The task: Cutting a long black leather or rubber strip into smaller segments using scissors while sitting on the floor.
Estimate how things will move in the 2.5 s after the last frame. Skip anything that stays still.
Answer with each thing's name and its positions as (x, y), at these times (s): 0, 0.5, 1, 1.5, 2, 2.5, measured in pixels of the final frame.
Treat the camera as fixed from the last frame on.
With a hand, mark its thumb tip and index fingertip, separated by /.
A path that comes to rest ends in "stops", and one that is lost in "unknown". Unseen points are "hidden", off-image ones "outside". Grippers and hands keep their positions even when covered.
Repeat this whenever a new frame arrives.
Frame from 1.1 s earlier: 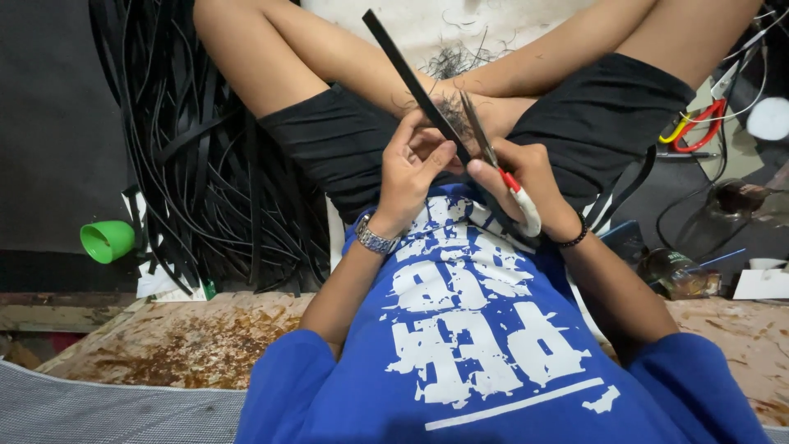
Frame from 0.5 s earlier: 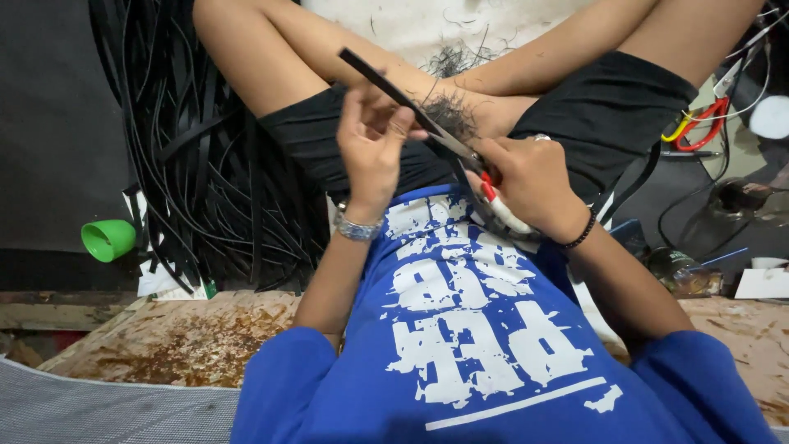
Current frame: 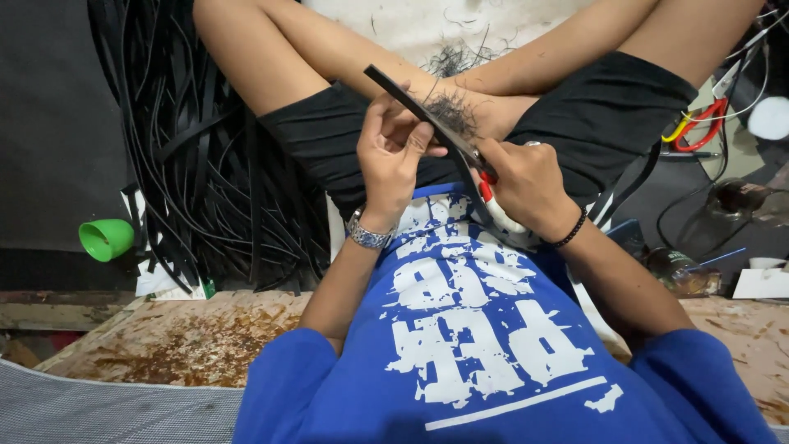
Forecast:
long black strip: (473, 192) (483, 212) (485, 213) (484, 206) (483, 219) (489, 227)
left hand: (430, 128)/(404, 83) (446, 137)/(426, 96) (446, 140)/(427, 99) (405, 112)/(409, 82) (406, 112)/(388, 87) (419, 120)/(401, 101)

